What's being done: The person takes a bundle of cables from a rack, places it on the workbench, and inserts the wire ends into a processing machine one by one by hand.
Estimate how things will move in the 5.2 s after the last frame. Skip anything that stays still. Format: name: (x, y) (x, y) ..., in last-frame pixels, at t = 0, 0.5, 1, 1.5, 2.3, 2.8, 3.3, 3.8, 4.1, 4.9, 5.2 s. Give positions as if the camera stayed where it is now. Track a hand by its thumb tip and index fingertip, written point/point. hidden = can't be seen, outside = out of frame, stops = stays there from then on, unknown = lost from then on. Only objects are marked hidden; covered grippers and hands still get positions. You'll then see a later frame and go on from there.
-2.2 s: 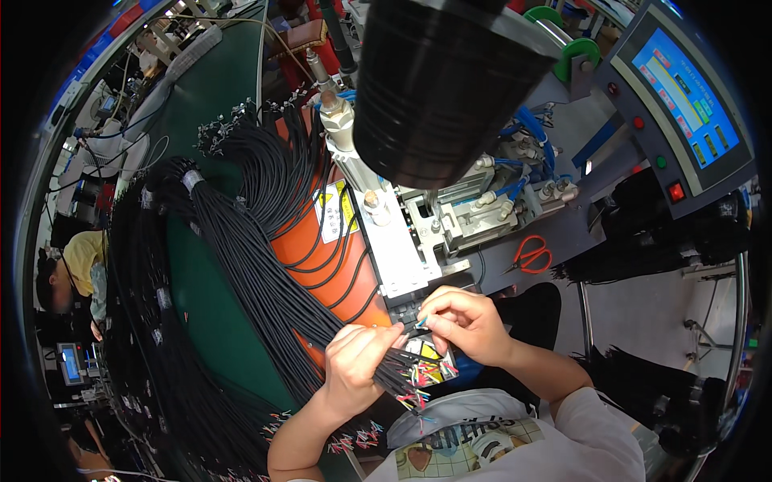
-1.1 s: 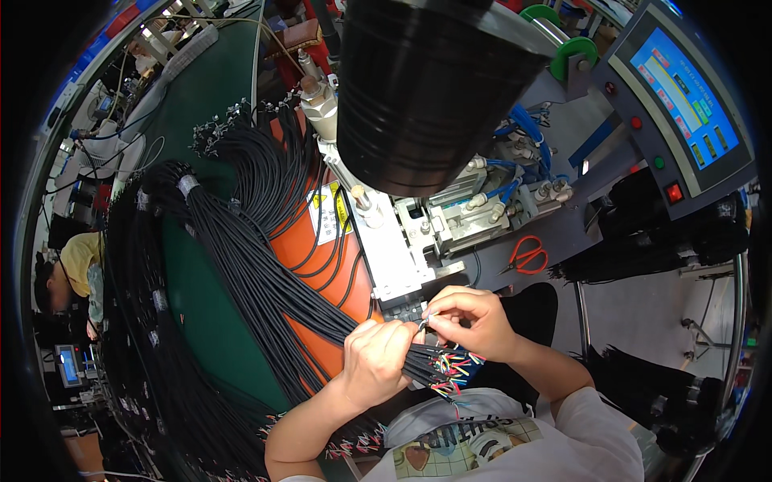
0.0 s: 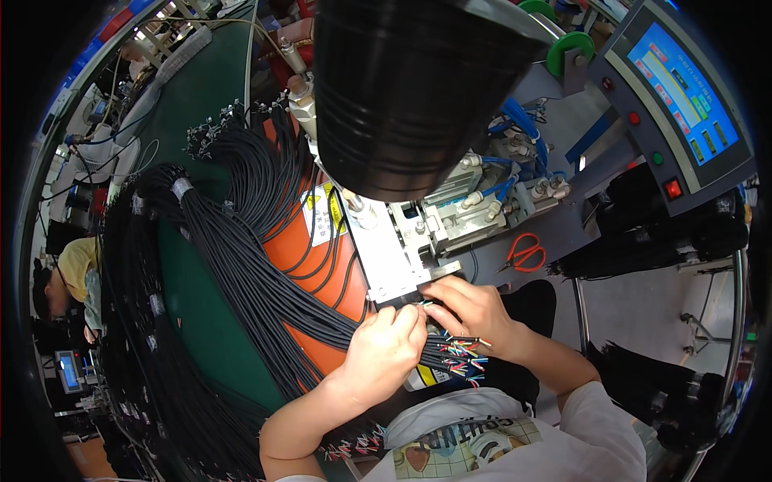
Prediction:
left hand: (411, 340)/(419, 312) (371, 347)/(381, 322) (403, 364)/(409, 328) (413, 354)/(407, 328) (414, 349)/(407, 334) (410, 349)/(411, 331) (416, 354)/(412, 329) (419, 361)/(415, 335) (412, 362)/(419, 339) (410, 346)/(423, 313) (412, 344)/(421, 309)
right hand: (430, 307)/(431, 300) (435, 304)/(435, 297) (429, 337)/(420, 324) (427, 332)/(416, 317) (419, 348)/(413, 314) (432, 324)/(418, 314) (431, 322)/(417, 318) (436, 330)/(424, 324) (438, 329)/(429, 324) (433, 313)/(434, 304) (436, 310)/(437, 303)

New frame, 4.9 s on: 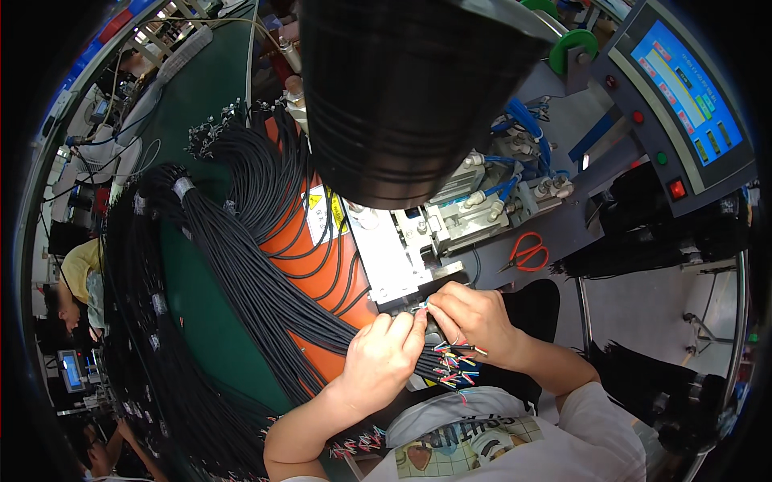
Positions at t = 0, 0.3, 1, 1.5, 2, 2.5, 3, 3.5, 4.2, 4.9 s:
left hand: (411, 347)/(424, 313) (413, 344)/(422, 309) (374, 343)/(388, 321) (405, 366)/(406, 326) (416, 347)/(414, 317) (410, 348)/(418, 315) (414, 350)/(412, 320) (416, 362)/(421, 330) (418, 353)/(414, 329) (428, 362)/(416, 341)
right hand: (434, 313)/(435, 304) (437, 310)/(438, 303) (443, 304)/(440, 297) (442, 320)/(431, 311) (437, 314)/(428, 304) (444, 302)/(431, 302) (445, 303)/(426, 304) (424, 339)/(425, 329) (437, 327)/(419, 322) (433, 330)/(425, 319)

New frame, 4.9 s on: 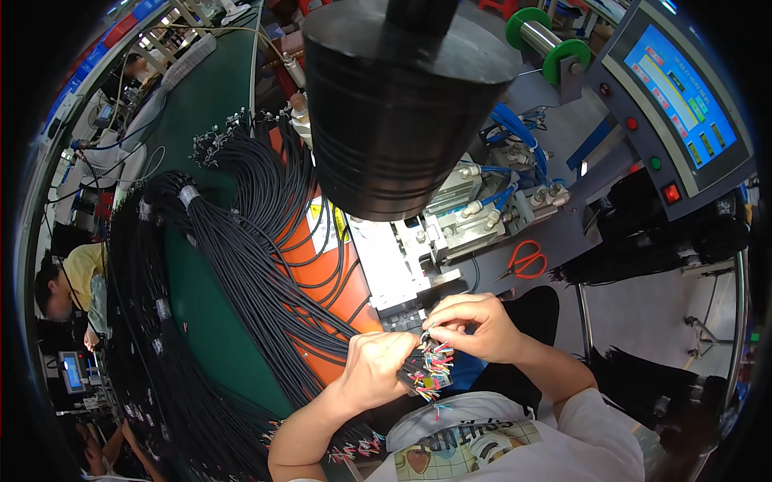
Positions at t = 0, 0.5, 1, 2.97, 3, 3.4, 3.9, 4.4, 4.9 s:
bundle of black cables with colored wire ends: (267, 300) (266, 300) (266, 300) (263, 300) (262, 302) (256, 297) (257, 306) (285, 307) (266, 301)
left hand: (429, 368)/(417, 348) (425, 367)/(417, 346) (416, 358)/(418, 331) (390, 351)/(400, 325) (382, 353)/(391, 328) (398, 355)/(398, 331) (390, 364)/(372, 331) (406, 352)/(411, 324) (419, 348)/(412, 339)
right hand: (434, 336)/(426, 327) (434, 335)/(428, 328) (433, 327)/(434, 320) (429, 316)/(433, 313) (428, 316)/(432, 314) (437, 336)/(428, 318) (394, 328)/(384, 309) (431, 314)/(419, 310) (428, 347)/(416, 320)

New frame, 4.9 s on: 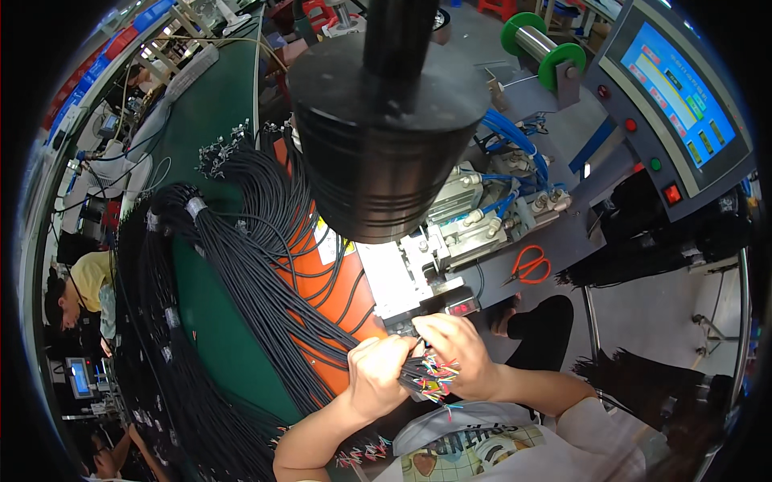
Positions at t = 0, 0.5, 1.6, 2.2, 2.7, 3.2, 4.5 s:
left hand: (424, 355)/(417, 347) (424, 376)/(421, 355) (417, 372)/(430, 329) (418, 358)/(426, 326) (408, 356)/(421, 327) (409, 366)/(407, 340) (421, 357)/(414, 342)
right hand: (432, 353)/(421, 328) (442, 345)/(428, 339) (436, 329)/(438, 321) (440, 321)/(437, 309) (436, 320)/(437, 322) (433, 350)/(418, 341) (429, 349)/(417, 322)

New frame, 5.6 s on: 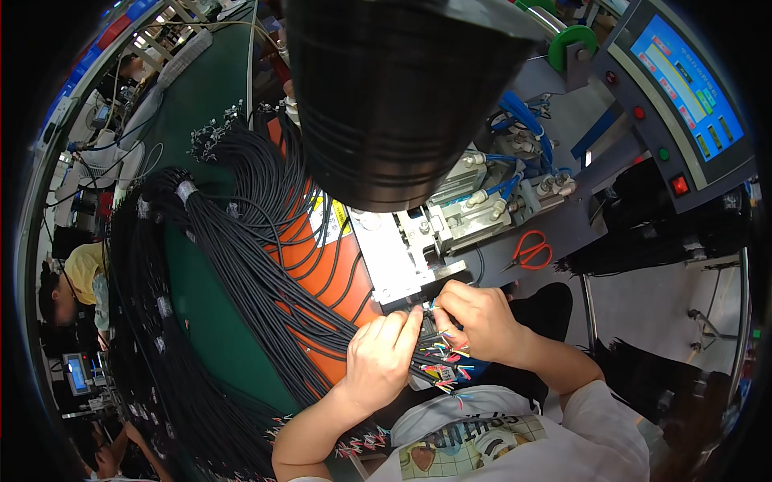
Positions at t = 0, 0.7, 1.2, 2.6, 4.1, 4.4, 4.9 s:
left hand: (409, 345)/(420, 309) (416, 342)/(426, 307) (414, 339)/(425, 307) (423, 352)/(425, 328) (413, 347)/(429, 312) (415, 349)/(428, 309) (398, 348)/(410, 318)
right hand: (439, 314)/(444, 310) (440, 312)/(438, 304) (437, 305)/(441, 299) (432, 325)/(427, 316) (438, 313)/(441, 307) (438, 316)/(447, 312) (433, 305)/(439, 300)

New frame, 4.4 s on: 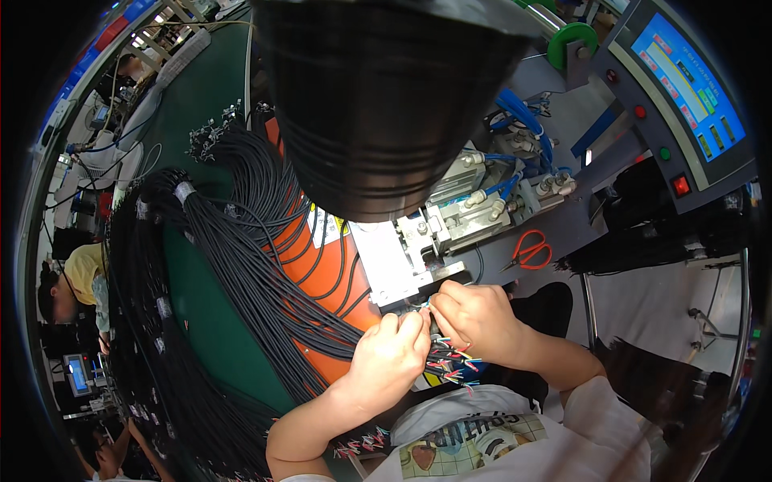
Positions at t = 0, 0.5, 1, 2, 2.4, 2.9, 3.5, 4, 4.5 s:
left hand: (413, 349)/(427, 309) (396, 348)/(408, 318) (407, 348)/(404, 336) (417, 360)/(409, 344) (410, 369)/(405, 348) (401, 374)/(402, 350) (396, 367)/(401, 355) (413, 358)/(410, 341) (407, 354)/(428, 311)
right hand: (436, 316)/(446, 312) (431, 305)/(438, 300) (429, 328)/(418, 320) (436, 322)/(418, 320) (432, 325)/(429, 319) (434, 331)/(419, 329) (433, 337)/(418, 336) (434, 330)/(431, 324) (438, 311)/(441, 305)

